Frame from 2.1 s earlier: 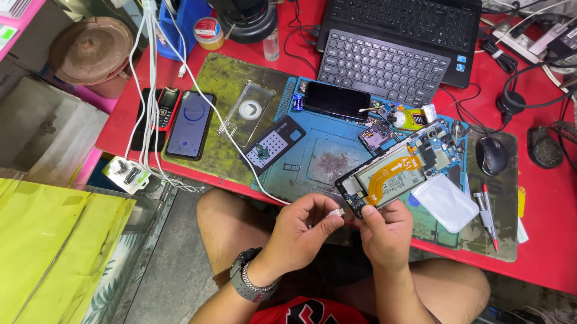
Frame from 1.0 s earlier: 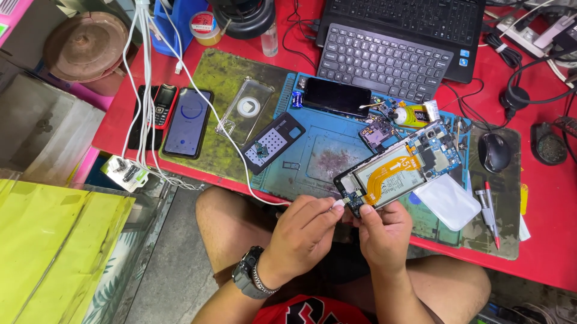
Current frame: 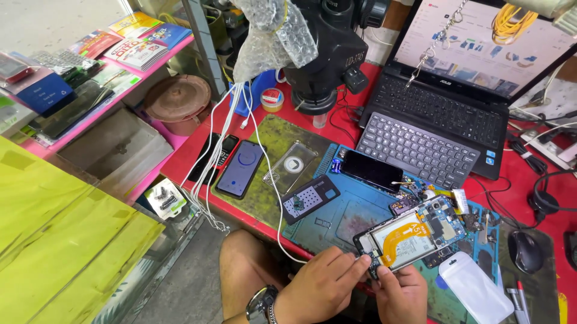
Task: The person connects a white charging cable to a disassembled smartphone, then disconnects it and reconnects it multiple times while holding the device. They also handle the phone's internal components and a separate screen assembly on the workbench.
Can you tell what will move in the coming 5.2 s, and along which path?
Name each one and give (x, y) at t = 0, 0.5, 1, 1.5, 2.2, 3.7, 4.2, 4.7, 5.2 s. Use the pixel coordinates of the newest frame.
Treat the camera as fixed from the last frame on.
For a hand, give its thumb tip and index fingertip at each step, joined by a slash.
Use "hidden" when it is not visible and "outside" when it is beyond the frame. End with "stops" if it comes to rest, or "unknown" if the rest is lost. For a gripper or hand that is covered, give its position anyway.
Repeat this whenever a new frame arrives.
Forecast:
disassembled smartphone with orange flex cable: (409, 237) (409, 237) (400, 246) (393, 245) (401, 238) hidden hidden (408, 228) (397, 230)
white charging cable: (273, 182) (272, 182) (276, 176) (278, 171) (290, 185) hidden hidden (271, 164) (266, 179)
left hand: (350, 275)/(367, 257) (352, 272)/(367, 258) (359, 274)/(353, 259) (359, 274)/(353, 276) (365, 271)/(361, 274) unknown
right hand: (381, 268)/(381, 257) (381, 268)/(383, 260) (371, 281)/(371, 274) (367, 283)/(365, 278) (369, 280)/(367, 277) unknown

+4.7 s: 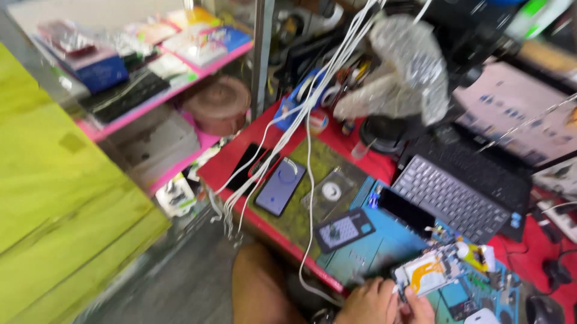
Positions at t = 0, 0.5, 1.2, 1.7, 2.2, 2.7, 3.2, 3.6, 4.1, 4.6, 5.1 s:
disassembled smartphone with orange flex cable: (429, 271) (424, 272) (425, 271) (424, 269) (419, 266) (433, 279) (434, 287) (439, 284) (452, 290) (451, 289) (442, 288)
white charging cable: (312, 184) (315, 202) (309, 199) stops
bunch of white charging cables: (266, 164) (266, 164) (266, 164) (255, 174) (256, 208) (271, 237) (293, 234) (291, 232) (294, 227) (294, 225) (289, 224)
left hand: (397, 295)/(389, 293) (396, 299)/(391, 300) (245, 261)/(240, 254) (222, 248)/(219, 247) (227, 300)/(230, 314) (340, 292)/(353, 283) (382, 309)/(372, 301) (386, 303)/(378, 296) (389, 302)/(375, 289) (391, 300)/(365, 303) (393, 301)/(374, 301)
right hand: (409, 291)/(406, 281) (404, 291)/(404, 280) (407, 293)/(408, 275) (407, 291)/(409, 275) (403, 292)/(404, 270) (411, 296)/(411, 288) (409, 311)/(405, 289) (410, 301)/(409, 298) (420, 304)/(421, 304) (419, 297)/(419, 299) (409, 298)/(409, 294)

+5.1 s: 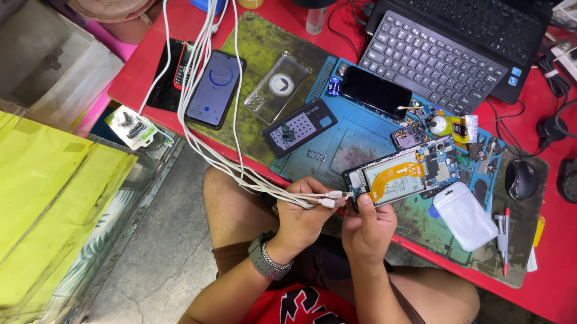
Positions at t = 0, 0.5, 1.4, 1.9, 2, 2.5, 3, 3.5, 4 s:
disassembled smartphone with orange flex cable: (401, 174) (392, 165) (387, 162) (397, 162) (394, 161) (381, 160) (376, 170) (394, 161) (377, 167)
bunch of white charging cables: (191, 135) (183, 129) (183, 116) (186, 116) (187, 116) (184, 115) stops
left hand: (347, 196)/(328, 199) (342, 192)/(324, 193) (331, 192)/(318, 188) (273, 193)/(279, 196) (273, 198)/(276, 204) (298, 212)/(291, 217) (353, 168)/(359, 160) (359, 177)/(360, 169) (375, 155)/(376, 154)
right hand: (365, 189)/(366, 186) (359, 187)/(359, 177) (356, 183)/(357, 177) (373, 182)/(372, 178) (371, 181)/(369, 180) (358, 183)/(355, 180) (341, 197)/(341, 195) (357, 184)/(358, 197) (341, 195)/(341, 194)

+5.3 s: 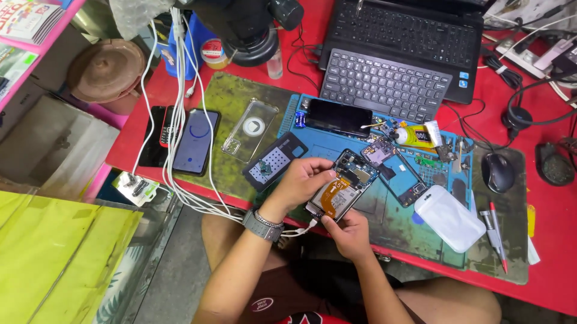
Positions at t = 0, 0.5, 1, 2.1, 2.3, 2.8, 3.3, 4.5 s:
disassembled smartphone with orange flex cable: (343, 186) (343, 186) (347, 185) (347, 186) (350, 182) (357, 183) stops
left hand: (338, 174)/(339, 167) (339, 170)/(332, 182) (344, 171)/(336, 184) (344, 169)/(338, 181) (338, 172)/(341, 170) (322, 217)/(323, 207) (326, 216)/(323, 213) (326, 214)/(321, 214)
right hand: (323, 216)/(323, 214) (326, 216)/(329, 219) (329, 216)/(329, 206) (331, 215)/(331, 206) (333, 214)/(337, 217) (334, 207)/(335, 214) (333, 209)/(336, 217) (335, 214)/(333, 206)

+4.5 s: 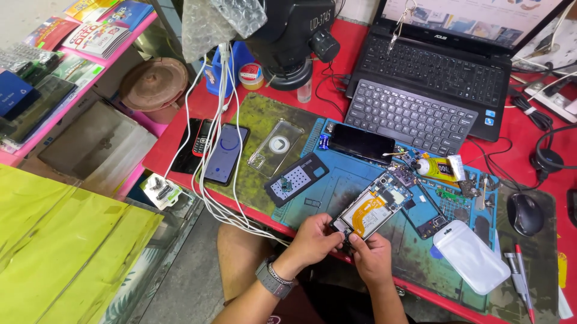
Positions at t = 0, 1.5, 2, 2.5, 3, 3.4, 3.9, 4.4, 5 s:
disassembled smartphone with orange flex cable: (371, 209) (373, 205) (376, 209) (380, 209) stops
left hand: (343, 234)/(338, 233) (342, 236)/(341, 230) (342, 234)/(335, 234) (344, 249)/(340, 237) (338, 243)/(340, 237) (338, 243)/(339, 237) (342, 241)/(342, 234) (349, 238)/(340, 222) (350, 237)/(348, 231)
right hand: (351, 236)/(349, 228) (358, 234)/(358, 225) (367, 237)/(367, 237) (358, 235)/(360, 239) (359, 235)/(360, 237) (360, 236)/(360, 238) (362, 236)/(361, 236) (362, 236)/(360, 233) (358, 236)/(357, 231)

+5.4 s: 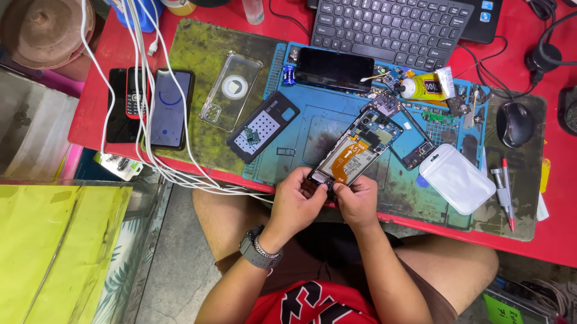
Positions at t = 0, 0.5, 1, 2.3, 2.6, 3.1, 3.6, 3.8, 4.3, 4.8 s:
disassembled smartphone with orange flex cable: (354, 151) (344, 149) (348, 149) (348, 149) (349, 150) (354, 148) (345, 145) (334, 158) (344, 170) (347, 173)
bunch of white charging cables: (144, 140) (143, 139) (142, 141) (131, 153) (131, 151) (131, 157) (135, 150) (139, 147) (140, 144) (135, 152)
left hand: (323, 186)/(320, 179) (325, 183)/(318, 176) (327, 181)/(319, 174) (326, 186)/(319, 183) (326, 186)/(316, 186) (327, 185)/(321, 183) (320, 183)/(310, 177) (317, 191)/(308, 180) (316, 199)/(311, 186) (320, 200)/(312, 186)
right hand: (331, 181)/(331, 180) (326, 181)/(326, 182) (329, 181)/(325, 179) (335, 182)/(327, 173) (334, 180)/(328, 176) (340, 174)/(337, 171) (338, 174)/(338, 169) (337, 172)/(339, 157) (351, 162)/(353, 151) (363, 163)/(368, 177)

